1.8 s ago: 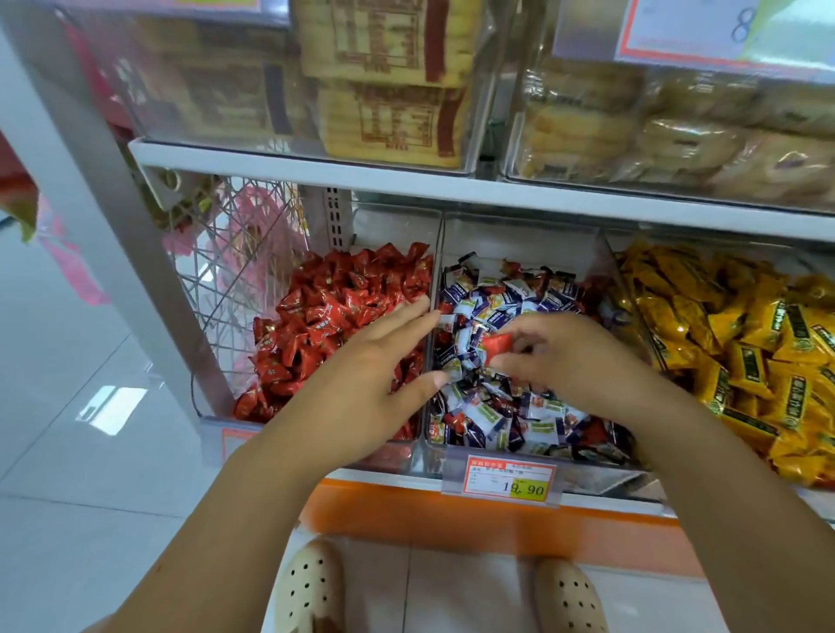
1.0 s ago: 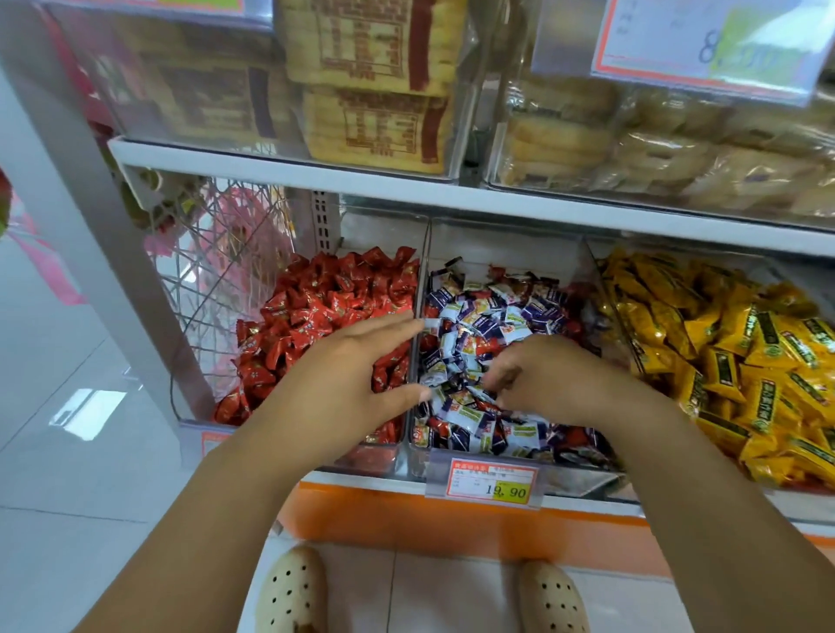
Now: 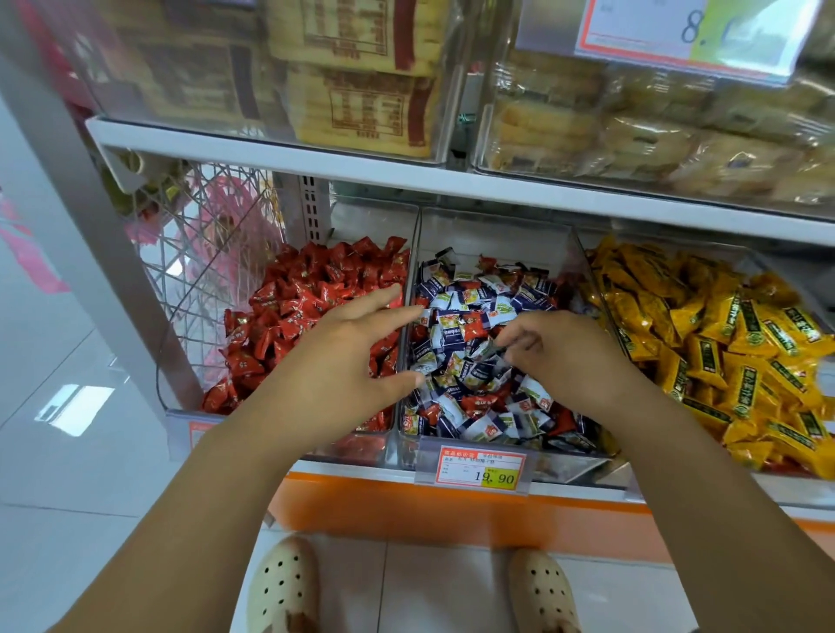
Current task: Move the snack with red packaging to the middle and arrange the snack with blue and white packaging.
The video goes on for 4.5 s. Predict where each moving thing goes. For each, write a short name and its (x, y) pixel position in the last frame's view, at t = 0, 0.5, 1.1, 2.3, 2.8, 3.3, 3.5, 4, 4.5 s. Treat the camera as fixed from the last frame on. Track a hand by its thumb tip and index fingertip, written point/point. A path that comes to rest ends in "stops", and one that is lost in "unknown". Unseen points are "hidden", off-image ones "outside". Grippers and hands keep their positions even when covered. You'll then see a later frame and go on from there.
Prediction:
red wrapped candy: hidden hidden (499, 393) (465, 329) (372, 293) hidden hidden hidden hidden
bunch of red wrapped candies: (475, 325) (475, 325) (554, 337) (513, 335) (446, 277) hidden hidden hidden hidden
red wrapped candy: hidden hidden hidden (511, 392) (511, 392) (511, 392) (511, 392) (509, 390) (490, 383)
left hand: (425, 373)/(432, 293) (499, 379)/(506, 368) (505, 379)/(502, 362) (458, 335)/(470, 312) (358, 306)/(371, 280) (303, 288)/(323, 253) (371, 306)/(389, 277) (462, 388)/(481, 367) (489, 383)/(490, 339)
right hand: (508, 348)/(490, 343) (485, 337)/(464, 302) (537, 341)/(527, 336) (510, 330)/(496, 324) (448, 271)/(436, 263) (396, 257)/(378, 219) (480, 295)/(455, 282) (521, 397)/(482, 382) (495, 363)/(493, 365)

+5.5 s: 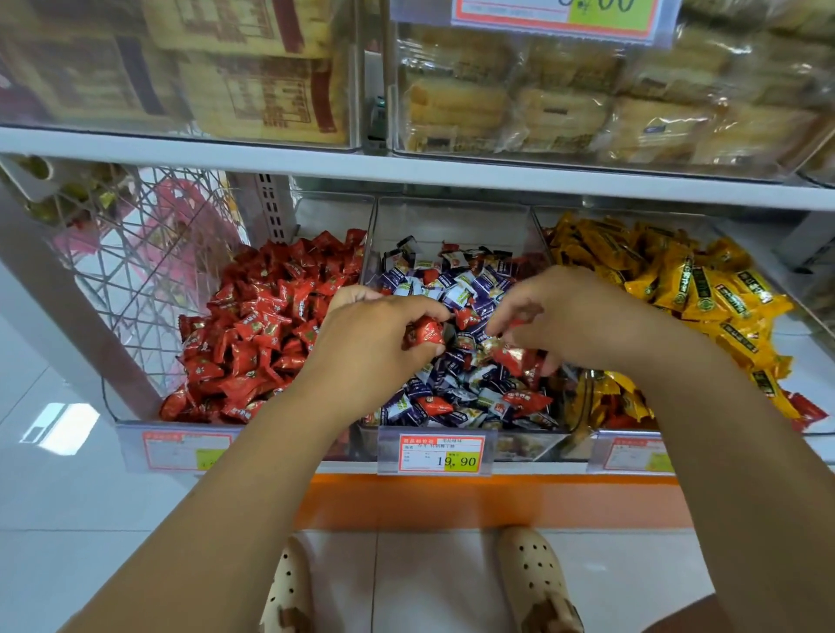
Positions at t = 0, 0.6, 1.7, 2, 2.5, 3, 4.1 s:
red wrapped candy: (427, 333) (417, 347) (242, 257) hidden hidden hidden hidden
bunch of red wrapped candies: (514, 355) (502, 387) (305, 266) hidden hidden hidden hidden
red wrapped candy: (434, 406) (434, 406) (434, 406) (434, 406) (426, 270) (320, 245) hidden
left hand: (451, 338)/(454, 305) (439, 364)/(451, 329) (260, 268)/(246, 220) (301, 277)/(308, 241) (378, 318)/(361, 261) (377, 333)/(357, 283) (404, 338)/(402, 277)
right hand: (499, 334)/(480, 335) (495, 411)/(485, 405) (313, 247)/(311, 221) (412, 294)/(397, 293) (429, 271)/(430, 261) (361, 244)/(348, 233) (450, 305)/(448, 297)

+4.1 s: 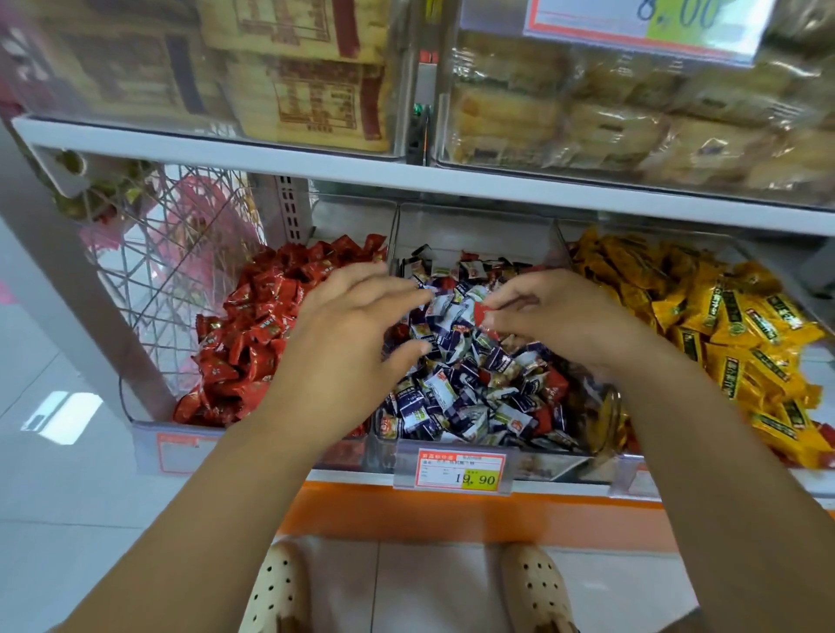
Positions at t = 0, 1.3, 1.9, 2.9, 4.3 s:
bunch of red wrapped candies: (484, 316) (436, 330) (440, 332) (453, 340) (429, 320)
left hand: (428, 349)/(427, 287) (442, 345)/(430, 344) (438, 349)/(416, 351) (471, 348)/(492, 302) (443, 329)/(458, 314)
right hand: (474, 317)/(473, 309) (464, 379)/(452, 348) (477, 336)/(478, 296) (463, 329)/(461, 298) (530, 414)/(529, 395)

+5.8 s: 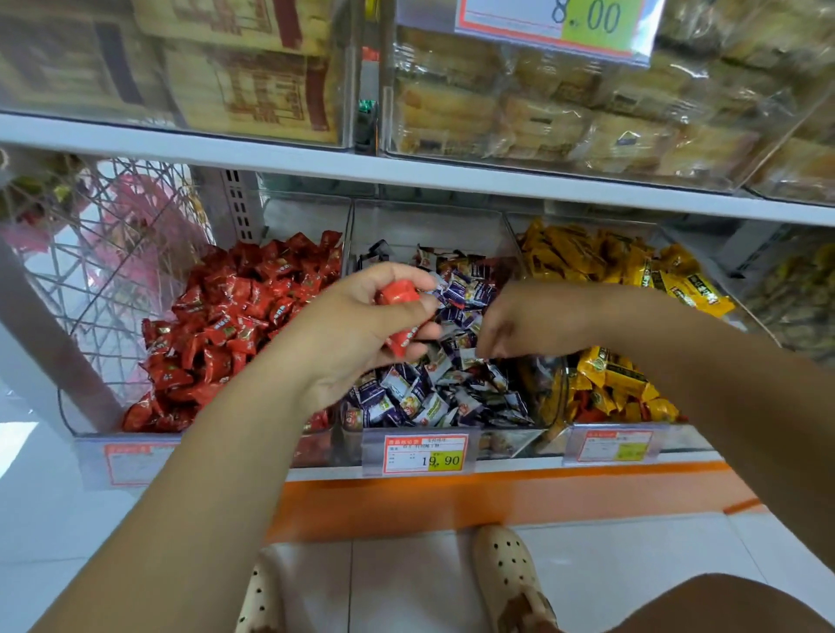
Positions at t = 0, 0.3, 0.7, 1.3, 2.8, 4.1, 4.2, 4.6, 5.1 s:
bunch of red wrapped candies: (401, 308) (347, 296) (301, 279) (271, 281) (252, 268) hidden hidden hidden hidden
red wrapped candy: hidden (475, 366) (460, 319) hidden (346, 232) hidden hidden hidden hidden
left hand: (434, 308)/(440, 288) (381, 291)/(388, 273) (339, 277)/(342, 257) (307, 280)/(310, 261) (274, 276)/(283, 237) (350, 301)/(355, 256) (349, 302)/(354, 257) (352, 302)/(354, 249) (471, 342)/(460, 258)
right hand: (494, 346)/(470, 358) (486, 373)/(454, 351) (448, 329)/(439, 329) (356, 309)/(367, 292) (352, 226)/(351, 235) (439, 290)/(424, 278) (425, 303)/(412, 280) (424, 292)/(431, 279) (435, 289)/(426, 288)

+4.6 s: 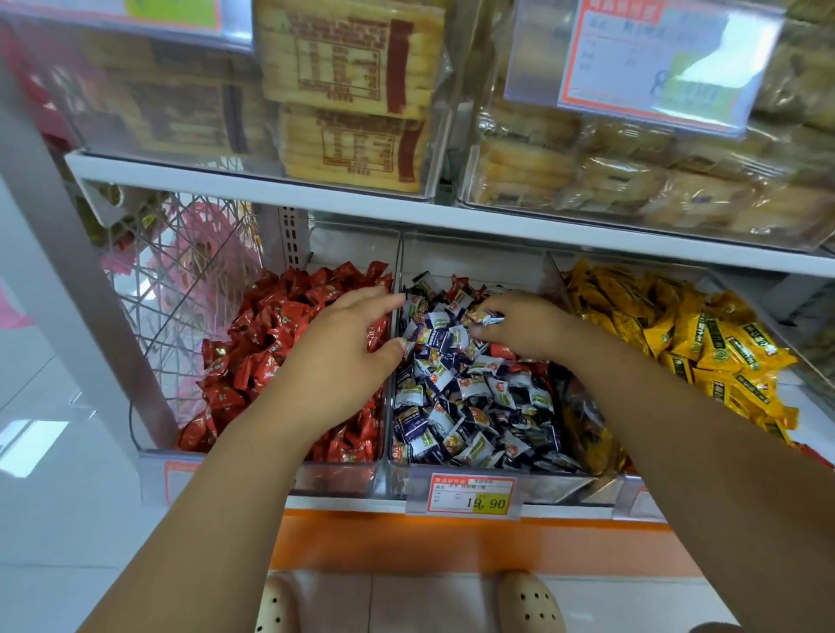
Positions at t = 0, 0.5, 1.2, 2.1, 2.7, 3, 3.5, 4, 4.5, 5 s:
red wrapped candy: hidden (507, 366) (443, 302) (436, 319) (438, 319) (440, 318) (434, 311) (294, 289) hidden hidden
red wrapped candy: hidden hidden hidden (505, 361) (510, 355) (521, 336) (487, 351) (393, 263) hidden hidden
left hand: (405, 336)/(409, 284) (523, 384)/(513, 298) (446, 314)/(448, 286) (443, 333)/(451, 308) (445, 332)/(452, 308) (446, 329)/(454, 305) (442, 324)/(447, 301) (300, 297)/(295, 269) (414, 345)/(415, 302) (420, 363)/(429, 308)
right hand: (468, 327)/(474, 314) (486, 326)/(474, 324) (507, 348)/(492, 320) (542, 349)/(519, 333) (534, 366)/(503, 340) (517, 351)/(504, 341) (478, 364)/(467, 347) (378, 277)/(375, 257) (519, 357)/(508, 368) (534, 334)/(509, 327)

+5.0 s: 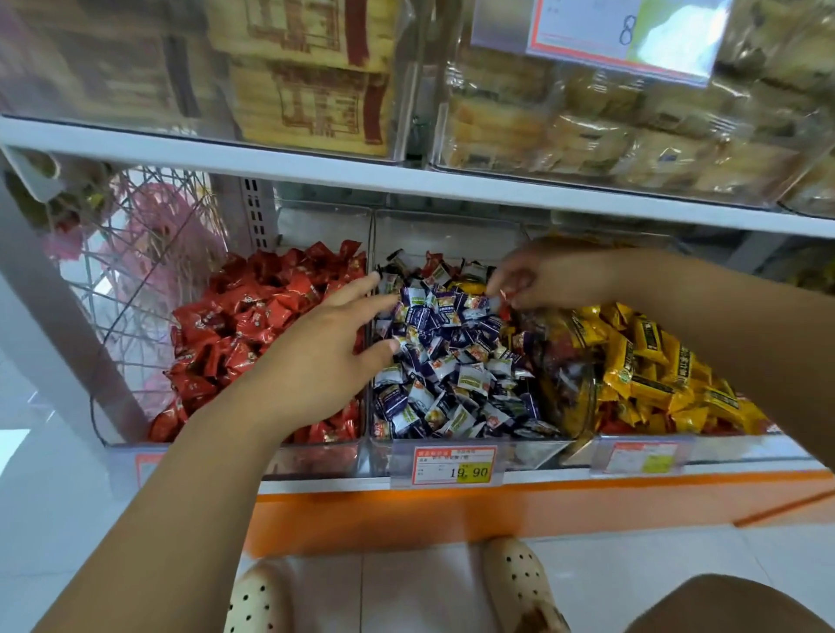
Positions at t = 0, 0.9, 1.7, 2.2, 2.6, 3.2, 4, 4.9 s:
red wrapped candy: (510, 292) (458, 281) (474, 287) (406, 247) hidden hidden hidden hidden
yellow wrapped snack: (470, 288) (470, 288) (470, 288) (470, 288) (470, 288) (512, 304) hidden hidden
left hand: (397, 339)/(404, 283) (398, 333)/(391, 271) (395, 336)/(394, 278) (395, 351)/(391, 285) (395, 356)/(394, 286) (398, 358)/(397, 286) (512, 360)/(513, 304) (488, 385)/(489, 346)
right hand: (509, 305)/(485, 300) (443, 291)/(439, 287) (471, 280)/(461, 275) (402, 232)/(391, 237) (448, 271)/(454, 276) (512, 300)/(493, 285) (647, 294)/(637, 275) (503, 324)/(483, 295)

